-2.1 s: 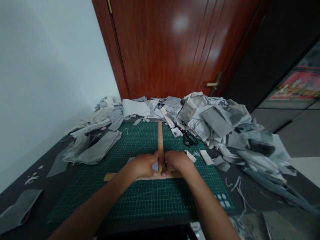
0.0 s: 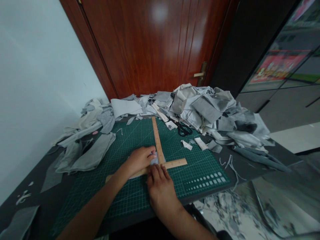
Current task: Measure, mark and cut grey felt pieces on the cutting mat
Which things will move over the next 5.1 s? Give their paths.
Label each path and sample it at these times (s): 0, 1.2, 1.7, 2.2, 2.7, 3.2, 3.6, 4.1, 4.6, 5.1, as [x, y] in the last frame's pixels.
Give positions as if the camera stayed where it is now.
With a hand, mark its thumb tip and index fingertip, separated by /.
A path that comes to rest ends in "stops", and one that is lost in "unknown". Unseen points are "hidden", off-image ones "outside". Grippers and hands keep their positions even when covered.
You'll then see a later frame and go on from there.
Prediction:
left hand: [154, 156]/[154, 157] [153, 154]/[162, 155] [153, 154]/[161, 154] [153, 154]/[161, 154] [153, 154]/[161, 153] [153, 156]/[165, 154] [152, 156]/[164, 154] [152, 156]/[164, 155] [152, 156]/[164, 155] [153, 153]/[161, 149]

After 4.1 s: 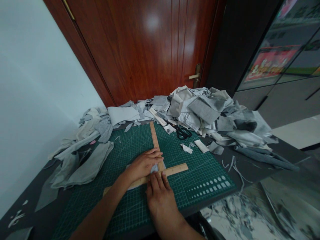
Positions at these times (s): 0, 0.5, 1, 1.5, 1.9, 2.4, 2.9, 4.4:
left hand: [152, 163]/[164, 161] [152, 163]/[164, 161] [153, 159]/[161, 155] [155, 161]/[159, 148] [151, 154]/[151, 141] [152, 158]/[154, 163] [153, 165]/[164, 159] [160, 164]/[161, 156]

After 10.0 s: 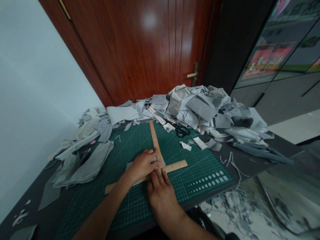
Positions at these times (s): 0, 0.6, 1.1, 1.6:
left hand: [157, 162]/[159, 152] [158, 158]/[160, 151] [158, 156]/[160, 145] [158, 155]/[160, 144]

